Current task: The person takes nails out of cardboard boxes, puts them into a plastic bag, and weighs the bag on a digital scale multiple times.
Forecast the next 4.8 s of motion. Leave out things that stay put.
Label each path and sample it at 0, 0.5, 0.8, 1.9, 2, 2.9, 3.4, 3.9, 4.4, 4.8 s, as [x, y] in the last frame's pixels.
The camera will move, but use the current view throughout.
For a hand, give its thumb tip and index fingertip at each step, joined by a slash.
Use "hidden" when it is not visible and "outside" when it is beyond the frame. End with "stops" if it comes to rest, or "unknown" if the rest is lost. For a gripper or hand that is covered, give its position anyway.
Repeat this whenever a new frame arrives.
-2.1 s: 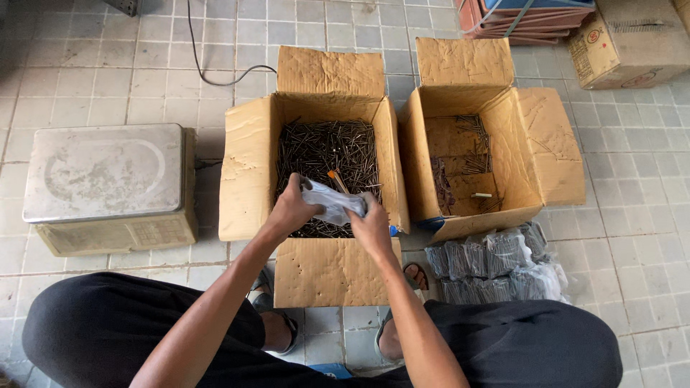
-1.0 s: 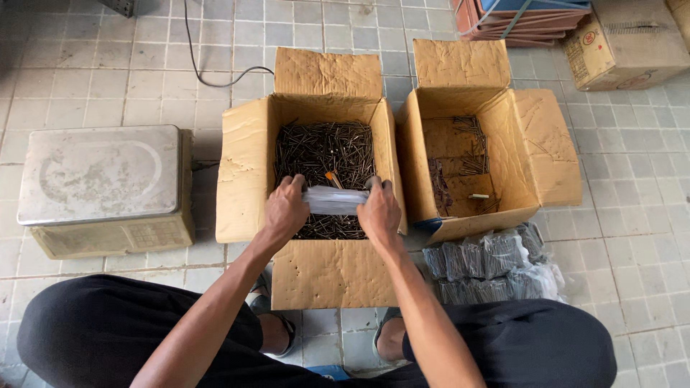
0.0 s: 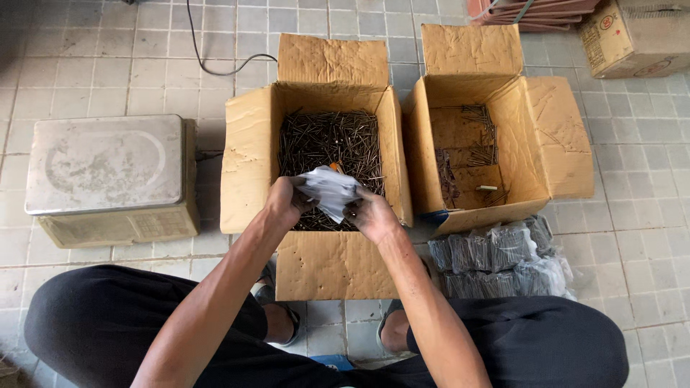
clear plastic bag of nails: [328, 192] [329, 188] [331, 179] [337, 189] [335, 188] [341, 210] [341, 211] [326, 182] [341, 181] [336, 174]
left hand: [304, 177]/[306, 181] [310, 168]/[304, 166] [323, 188]/[308, 160] [300, 202]/[306, 173] [299, 202]/[303, 173] [305, 198]/[335, 178] [299, 190]/[322, 175] [291, 188]/[296, 167] [305, 199]/[308, 176] [304, 189]/[303, 174]
right hand: [355, 188]/[351, 187] [361, 182]/[357, 182] [350, 197]/[353, 171] [366, 205]/[366, 187] [365, 205]/[366, 186] [372, 169]/[378, 171] [365, 187]/[368, 186] [311, 212]/[321, 192] [369, 202]/[373, 180] [364, 191]/[366, 184]

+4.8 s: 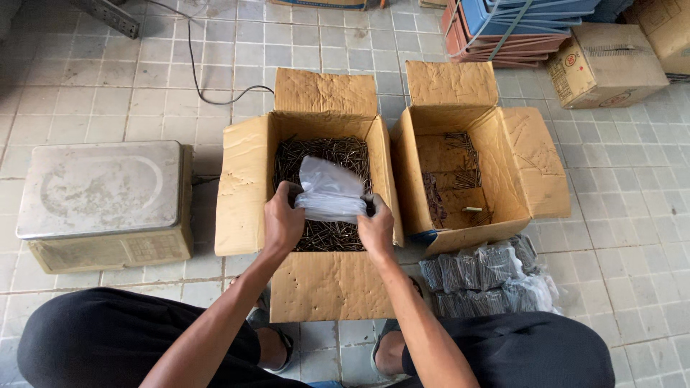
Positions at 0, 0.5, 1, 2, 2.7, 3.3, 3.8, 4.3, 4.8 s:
clear plastic bag of nails: [331, 193] [328, 206] [326, 205] [332, 202] [335, 192] [332, 225] stops
left hand: [301, 207]/[299, 193] [305, 199]/[302, 194] [305, 191]/[304, 190] [305, 214]/[302, 184] [300, 216]/[301, 188] [305, 225]/[309, 206] [313, 221]/[310, 202] [316, 232]/[308, 210] [308, 226]/[305, 203]
right hand: [358, 209]/[359, 202] [355, 208]/[350, 207] [350, 200]/[348, 199] [353, 219]/[359, 201] [364, 224]/[370, 205] [348, 232]/[350, 216] [346, 227]/[354, 213] [354, 228]/[356, 216] [350, 235]/[348, 216]

